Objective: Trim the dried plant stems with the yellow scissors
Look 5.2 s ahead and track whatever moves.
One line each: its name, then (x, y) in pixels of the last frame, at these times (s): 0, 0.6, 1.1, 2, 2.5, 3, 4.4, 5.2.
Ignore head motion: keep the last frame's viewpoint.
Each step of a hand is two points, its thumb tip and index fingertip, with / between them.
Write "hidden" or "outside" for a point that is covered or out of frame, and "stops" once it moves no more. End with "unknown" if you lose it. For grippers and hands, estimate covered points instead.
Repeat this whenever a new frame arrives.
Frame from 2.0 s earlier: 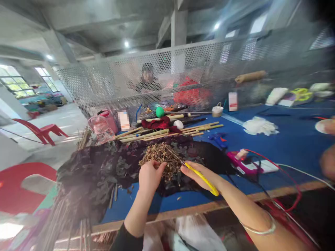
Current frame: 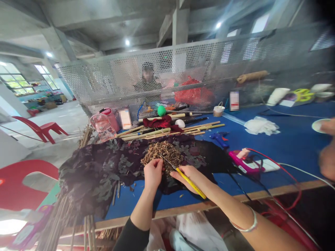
yellow-handled scissors: (183, 176) (192, 172) (203, 171) (197, 166) (180, 157) (178, 160) (177, 166) (176, 164)
left hand: (162, 160)/(163, 162) (159, 158)/(158, 158) (165, 153)/(165, 149) (166, 155)/(168, 150) (160, 155)/(162, 152) (158, 157)/(162, 154) (164, 150)/(162, 149) (160, 148)/(161, 148)
right hand: (171, 174)/(181, 180) (181, 170)/(187, 179) (193, 162)/(192, 173) (185, 163)/(192, 171) (169, 153)/(177, 166) (167, 159)/(179, 166) (167, 165)/(172, 160) (167, 162)/(173, 164)

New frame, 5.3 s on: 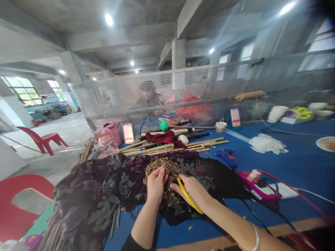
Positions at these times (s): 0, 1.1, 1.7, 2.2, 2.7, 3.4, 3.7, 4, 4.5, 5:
yellow-handled scissors: (181, 185) (182, 188) (185, 188) (182, 189) (183, 190) (197, 185) (196, 186) (197, 186) (191, 188) (196, 186)
left hand: (164, 168)/(165, 166) (166, 170)/(158, 167) (166, 170)/(157, 164) (166, 171)/(157, 163) (167, 171)/(158, 166) (160, 159)/(159, 159) (169, 155)/(164, 159) (172, 162)/(170, 162) (154, 159)/(156, 157) (165, 165)/(164, 158)
right hand: (171, 184)/(178, 185) (172, 189)/(177, 182) (176, 186)/(181, 190) (173, 192)/(178, 179) (175, 188)/(178, 184) (185, 182)/(187, 174) (186, 185)/(187, 174) (187, 183)/(187, 173) (184, 187)/(184, 178) (185, 182)/(187, 179)

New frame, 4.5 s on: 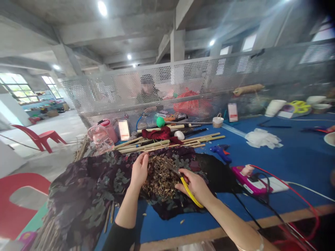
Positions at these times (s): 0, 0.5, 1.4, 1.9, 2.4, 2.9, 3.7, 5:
yellow-handled scissors: (184, 183) (189, 181) (182, 181) (187, 181) (182, 185) (171, 186) (170, 187) (189, 181)
left hand: (147, 156)/(150, 154) (159, 162)/(159, 154) (158, 164)/(161, 162) (163, 167)/(160, 163) unknown
right hand: (177, 183)/(178, 173) (178, 178)/(181, 174) (173, 179)/(176, 182) (176, 177)/(182, 182) (170, 184)/(176, 179) (161, 192)/(169, 176) (160, 186)/(169, 179) (176, 179)/(184, 184)

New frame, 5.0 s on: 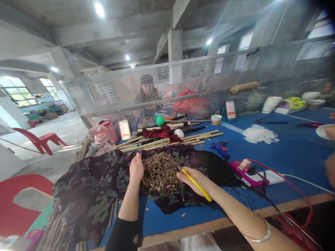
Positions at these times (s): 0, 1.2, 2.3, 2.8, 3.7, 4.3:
yellow-handled scissors: (189, 176) (181, 180) (174, 181) (173, 179) (172, 178) (178, 173)
left hand: (139, 154)/(144, 155) (156, 160)/(154, 156) (156, 164)/(155, 165) (159, 167)/(158, 166) (159, 168)/(159, 167) (151, 161)/(146, 160)
right hand: (177, 175)/(184, 180) (170, 183)/(175, 171) (166, 178)/(172, 174) (165, 178)/(172, 173) (163, 175)/(173, 173) (167, 176)/(174, 174)

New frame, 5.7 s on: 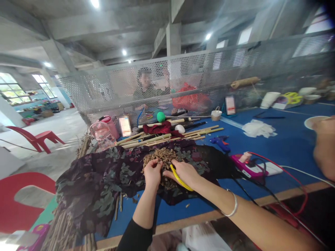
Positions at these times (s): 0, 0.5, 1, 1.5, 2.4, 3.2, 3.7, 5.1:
left hand: (163, 161)/(161, 160) (163, 161)/(161, 160) (162, 161)/(160, 159) (158, 158)/(153, 157) (161, 161)/(157, 160) stops
right hand: (165, 171)/(173, 167) (167, 168)/(177, 173) (168, 166)/(177, 171) (167, 178)/(174, 165) (165, 170)/(172, 166) (163, 171)/(170, 165) (165, 168)/(172, 170) (164, 175)/(170, 164)

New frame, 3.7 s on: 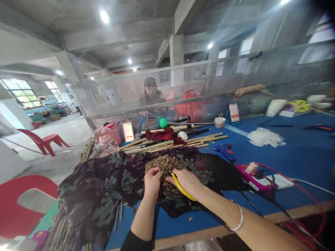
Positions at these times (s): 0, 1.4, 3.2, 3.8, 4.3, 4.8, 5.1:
yellow-handled scissors: (175, 180) (174, 183) (205, 195) (199, 191) (198, 182) (196, 174) (190, 167)
pile of dried plant stems: (165, 174) (163, 174) (169, 180) stops
left hand: (164, 173)/(162, 171) (163, 169)/(160, 171) (159, 157)/(159, 153) (165, 165)/(166, 159) (176, 160)/(173, 155) (173, 162)/(174, 161) (166, 160)/(168, 159)
right hand: (166, 178)/(174, 180) (165, 185)/(172, 174) (189, 189)/(195, 191) (189, 191)/(195, 188) unknown

